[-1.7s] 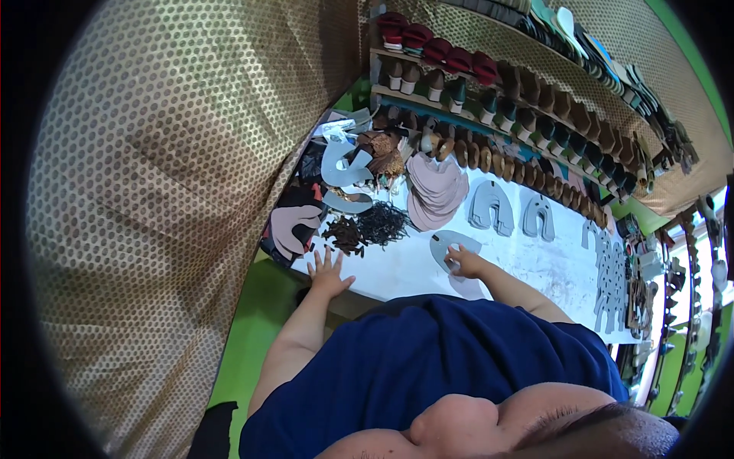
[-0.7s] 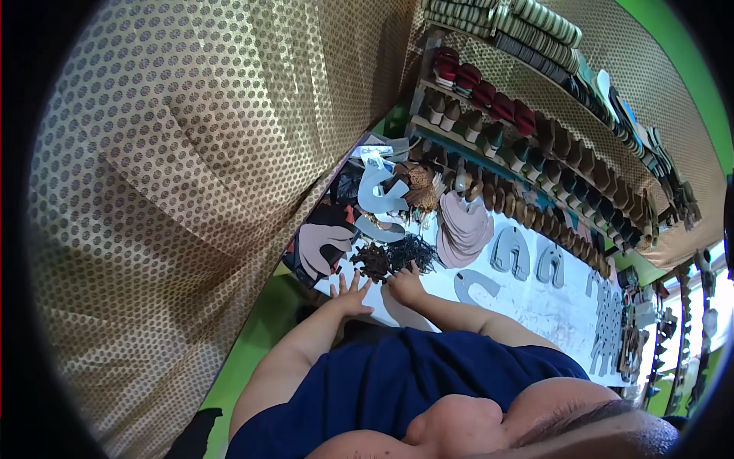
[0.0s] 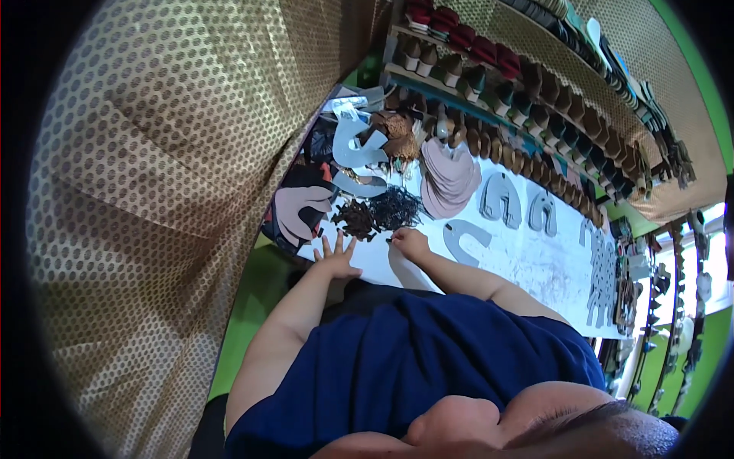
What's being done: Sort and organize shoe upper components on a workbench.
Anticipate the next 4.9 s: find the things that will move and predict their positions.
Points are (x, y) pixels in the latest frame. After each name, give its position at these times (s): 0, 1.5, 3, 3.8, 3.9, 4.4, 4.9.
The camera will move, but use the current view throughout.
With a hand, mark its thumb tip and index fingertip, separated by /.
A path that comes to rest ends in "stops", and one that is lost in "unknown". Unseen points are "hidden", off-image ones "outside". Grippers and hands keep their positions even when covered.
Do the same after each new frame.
gray U-shaped shoe upper: (454, 233) (450, 237) (468, 237) stops
small brown tab: (389, 240) (451, 226) (451, 233) stops
left hand: (361, 276)/(354, 239) (416, 263)/(407, 234) (448, 239)/(442, 238) (455, 243)/(449, 240) (455, 243)/(450, 239) (448, 238)/(447, 237) (444, 238)/(442, 239)
right hand: (395, 241)/(395, 239) (452, 232)/(450, 227) (462, 251)/(455, 236) (466, 252)/(462, 233) stops

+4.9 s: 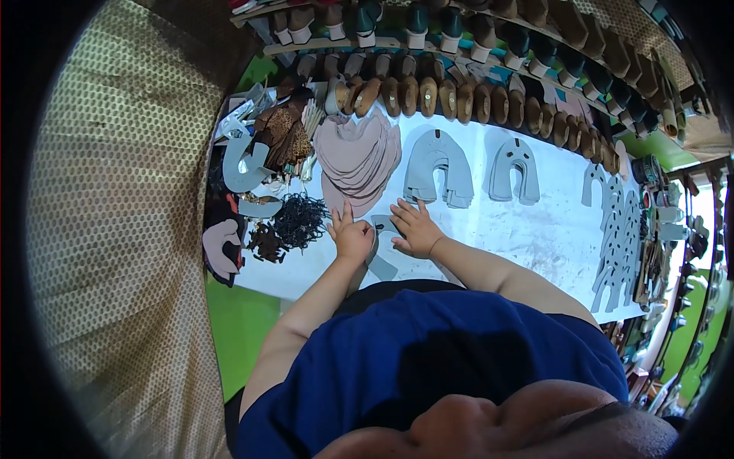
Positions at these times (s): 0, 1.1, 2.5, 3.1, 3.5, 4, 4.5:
small black strip: hidden hidden hidden hidden hidden (312, 231) (353, 233)
left hand: (371, 231)/(369, 232) (382, 249)/(377, 221) (293, 281)/(267, 250) stops

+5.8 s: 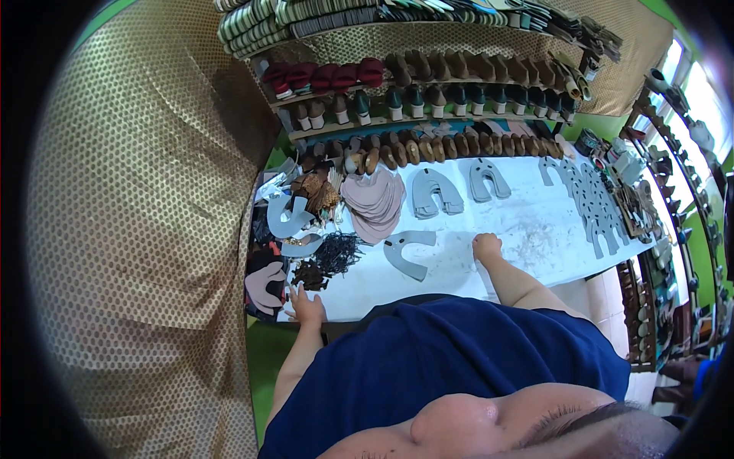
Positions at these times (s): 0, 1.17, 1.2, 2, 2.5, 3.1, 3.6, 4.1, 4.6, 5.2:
gray U-shaped shoe upper: (396, 244) (397, 255) (398, 256) (440, 248) (392, 251) (386, 254) stops
small brown tab: (401, 241) hidden hidden (443, 248) (394, 249) (387, 254) stops
left hand: (318, 296)/(300, 284) (348, 307)/(325, 291) (354, 303)/(332, 285) (424, 259)/(424, 256) (385, 262)/(381, 263) (371, 272)/(362, 264) (385, 290)/(381, 270) (394, 282)/(386, 259) (386, 271)/(374, 250) (394, 279)/(386, 254)
right hand: (476, 242)/(477, 242) (405, 254)/(403, 251) (406, 255)/(404, 252) (469, 253)/(469, 251) (480, 248)/(482, 242) (481, 247)/(479, 245) (483, 245)/(481, 243) (471, 238)/(472, 238) (476, 249)/(474, 246) (473, 254)/(472, 251)

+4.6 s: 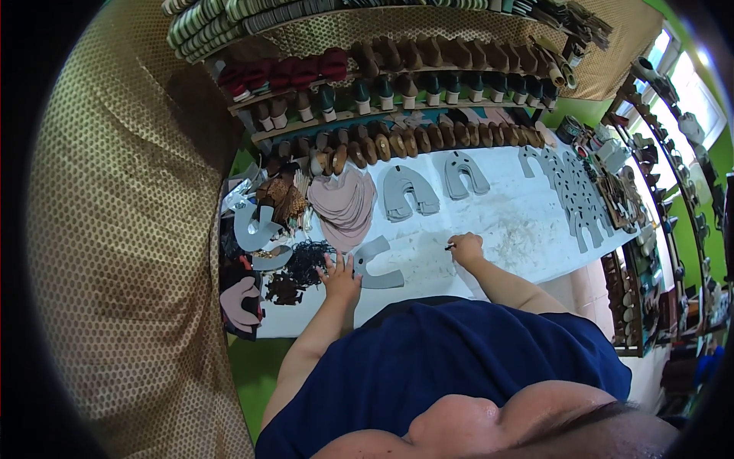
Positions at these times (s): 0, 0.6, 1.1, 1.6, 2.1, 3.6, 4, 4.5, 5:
small black strip: (450, 247) (447, 250) (436, 254) (372, 276) (367, 279) (365, 277) (365, 277) hidden hidden
left hand: (361, 277)/(347, 256) (370, 284)/(359, 259) (363, 300)/(354, 274) (364, 300)/(356, 274) (365, 300)/(359, 276) (362, 279)/(351, 274) (365, 280)/(354, 282) (366, 281)/(361, 278) (360, 280)/(362, 278)
right hand: (453, 248)/(452, 245) (451, 253)/(450, 250) (439, 255)/(441, 252) (377, 276)/(378, 275) (373, 280)/(375, 280) (377, 292)/(369, 279) stops

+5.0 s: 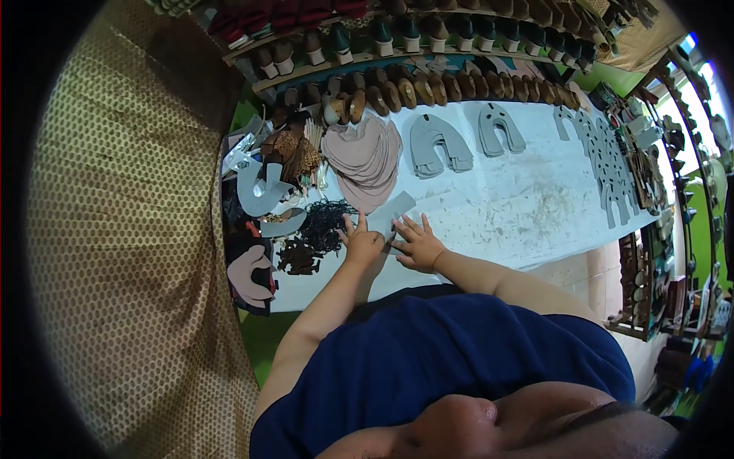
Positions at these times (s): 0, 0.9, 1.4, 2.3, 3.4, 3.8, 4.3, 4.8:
left hand: (383, 242)/(384, 240) (384, 241)/(383, 240) (380, 241)/(379, 241) (379, 237)/(371, 235) (398, 240)/(393, 216) (378, 263)/(370, 236) (324, 293)/(289, 277) (326, 299)/(298, 272)
right hand: (399, 258)/(394, 244) (402, 255)/(398, 245) (402, 254)/(398, 245) (406, 240)/(406, 223) (423, 219)/(428, 198) (420, 218)/(426, 196) (407, 221)/(411, 197) (368, 258)/(361, 229)

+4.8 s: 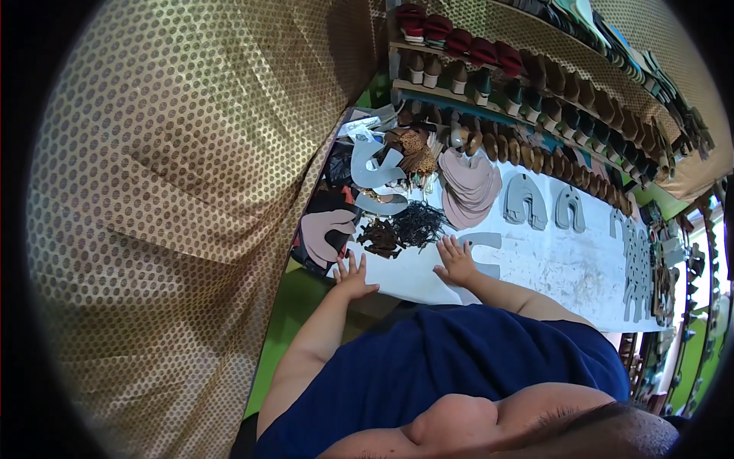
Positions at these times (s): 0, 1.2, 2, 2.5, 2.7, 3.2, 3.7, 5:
small brown tab: hidden (396, 234) (438, 250) (454, 247) stops
right hand: (435, 269)/(440, 242) (400, 239)/(402, 234) (444, 251)/(445, 250) (461, 248)/(457, 242) (468, 242)/(463, 229) (466, 267)/(459, 250) (459, 265)/(455, 251) (463, 271)/(460, 250)

